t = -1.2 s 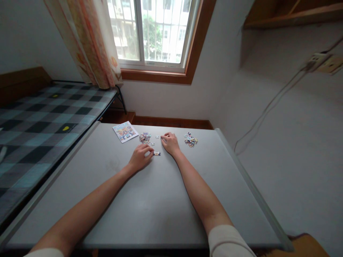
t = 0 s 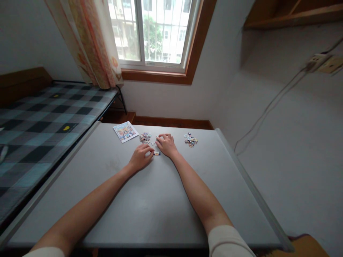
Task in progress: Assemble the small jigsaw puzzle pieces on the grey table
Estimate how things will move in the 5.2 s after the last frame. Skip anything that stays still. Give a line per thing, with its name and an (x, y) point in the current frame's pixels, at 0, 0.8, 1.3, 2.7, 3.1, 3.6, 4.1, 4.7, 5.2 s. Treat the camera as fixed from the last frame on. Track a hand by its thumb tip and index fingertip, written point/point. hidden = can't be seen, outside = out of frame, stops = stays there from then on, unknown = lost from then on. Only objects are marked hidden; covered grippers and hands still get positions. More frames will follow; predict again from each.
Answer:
left hand: (153, 152)/(154, 153) (153, 152)/(154, 153) (153, 152)/(154, 154) (142, 144)/(142, 139) (145, 146)/(144, 142) (143, 147)/(143, 143) stops
right hand: (156, 143)/(155, 139) (167, 138)/(165, 138) (167, 138)/(164, 138) (172, 142)/(169, 139) (170, 144)/(167, 142) (169, 145)/(166, 143) stops

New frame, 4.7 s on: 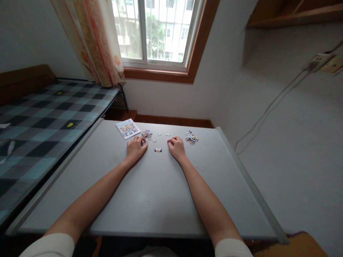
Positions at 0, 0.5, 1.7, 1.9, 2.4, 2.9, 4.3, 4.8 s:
dark multicoloured puzzle piece: (143, 141) (143, 141) (155, 143) stops
left hand: (146, 143)/(145, 142) (147, 143)/(145, 142) (154, 147)/(155, 146) stops
right hand: (170, 143)/(167, 143) (170, 142)/(167, 143) (158, 147)/(156, 147) (158, 147)/(157, 148) (158, 147)/(157, 148) (159, 147)/(157, 148) (159, 148)/(154, 141) (159, 148)/(154, 142)

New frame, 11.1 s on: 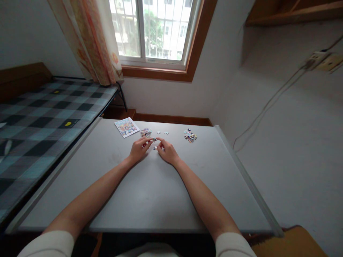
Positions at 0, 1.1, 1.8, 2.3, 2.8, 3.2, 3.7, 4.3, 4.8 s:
right hand: (158, 148)/(155, 139) (159, 144)/(157, 143) stops

